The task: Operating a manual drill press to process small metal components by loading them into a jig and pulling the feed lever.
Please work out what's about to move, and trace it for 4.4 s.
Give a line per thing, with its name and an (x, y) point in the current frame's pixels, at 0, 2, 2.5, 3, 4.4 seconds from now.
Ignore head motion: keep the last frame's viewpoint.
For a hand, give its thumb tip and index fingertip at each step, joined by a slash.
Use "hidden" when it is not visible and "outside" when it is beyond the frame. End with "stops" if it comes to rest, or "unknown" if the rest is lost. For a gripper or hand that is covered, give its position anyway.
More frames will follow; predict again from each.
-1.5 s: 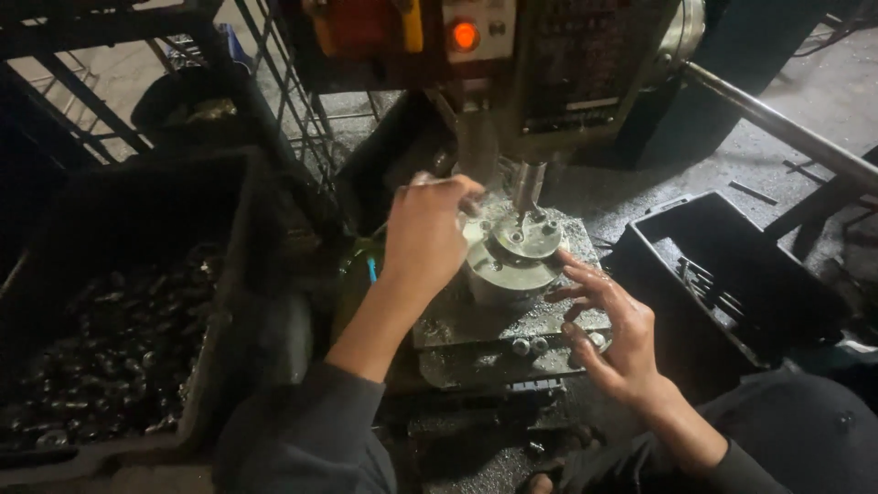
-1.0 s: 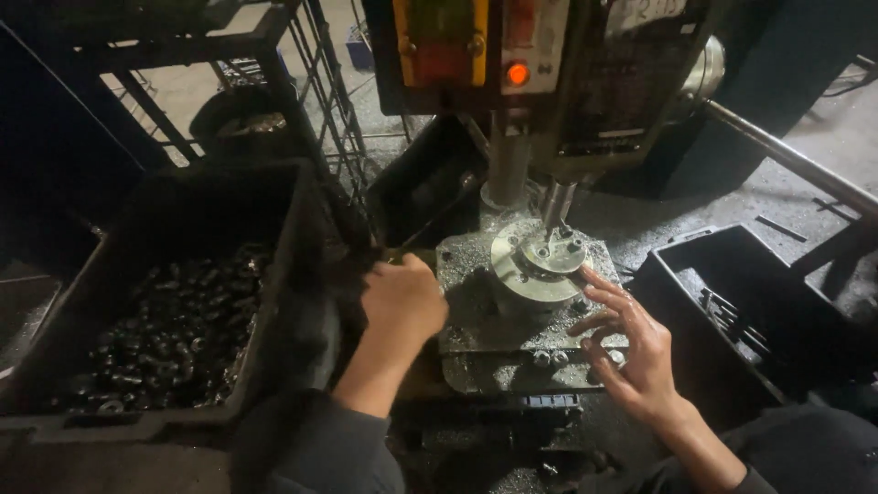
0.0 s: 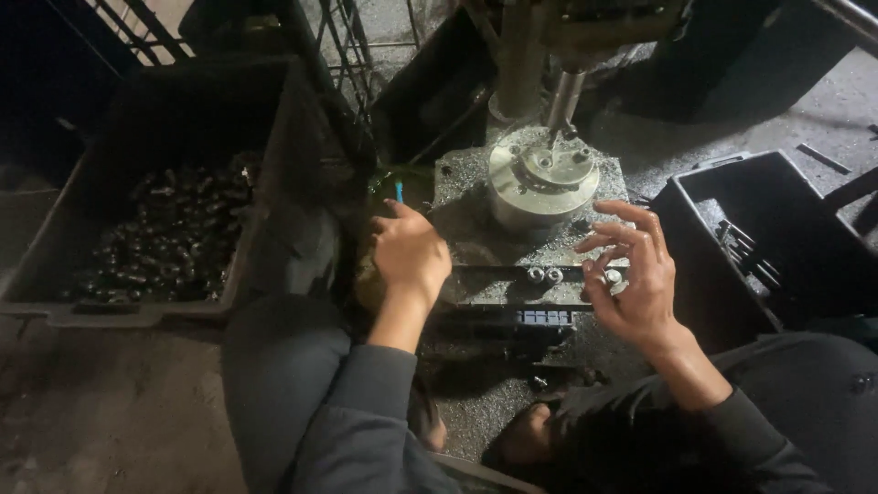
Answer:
blue toothbrush: (399, 196) (529, 176) (476, 168) (392, 193) (395, 206)
steel feed lever with red knob: (851, 16) (851, 16) outside (800, 41) (743, 68)
left hand: (429, 241)/(385, 204) (508, 227)/(521, 184) (465, 240)/(475, 181) (401, 234)/(405, 211) (374, 116)/(376, 106)

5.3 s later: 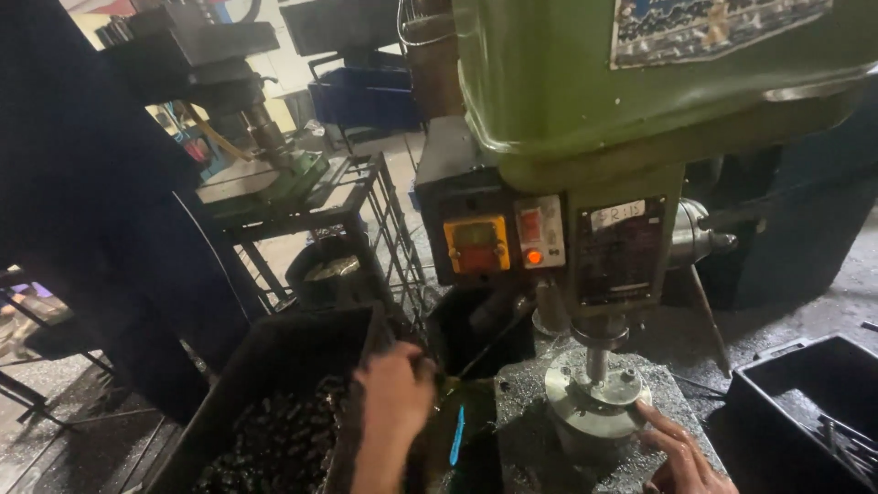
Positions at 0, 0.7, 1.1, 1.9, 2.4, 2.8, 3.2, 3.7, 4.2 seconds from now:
handful of small metal parts: hidden hidden hidden (329, 402) (504, 417) (504, 392) hidden hidden hidden
left hand: (419, 370)/(420, 355) (322, 431)/(325, 427) (323, 446)/(335, 436) (322, 409)/(324, 380) (510, 404)/(529, 404) (515, 430)/(550, 392) (539, 421)/(581, 376) (557, 390)/(573, 378) (577, 408)/(581, 376)
right hand: (649, 479)/(637, 432) (651, 493)/(638, 437) (651, 493)/(643, 440) (645, 493)/(641, 439) (636, 488)/(640, 435) (618, 438)/(592, 377) (624, 446)/(606, 382) (684, 475)/(661, 440) outside/(662, 450)

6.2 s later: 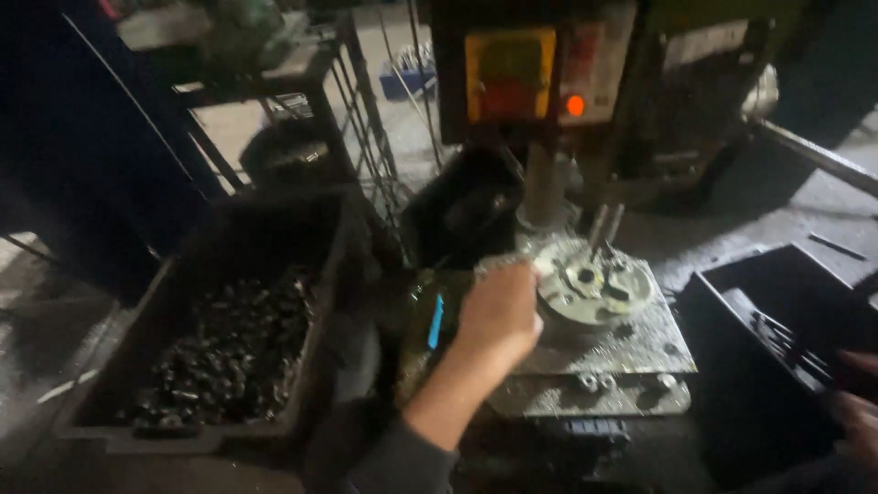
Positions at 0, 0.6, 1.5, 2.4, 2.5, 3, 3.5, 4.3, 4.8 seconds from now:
handful of small metal parts: hidden (531, 273) (541, 246) hidden hidden hidden (549, 228) stops
left hand: (521, 313)/(536, 305) (527, 288)/(540, 264) (587, 277)/(587, 240) (581, 273)/(585, 260) (581, 256)/(585, 257) (576, 276)/(594, 230) (581, 279)/(596, 226) (581, 275)/(599, 241) (584, 282)/(597, 237)
right hand: (835, 393)/(846, 354) (618, 338)/(579, 282) (689, 344)/(679, 326) (652, 362)/(648, 326) (646, 360)/(648, 327) (650, 365)/(644, 327) (642, 364)/(638, 353) (644, 358)/(658, 333) (648, 369)/(657, 350)

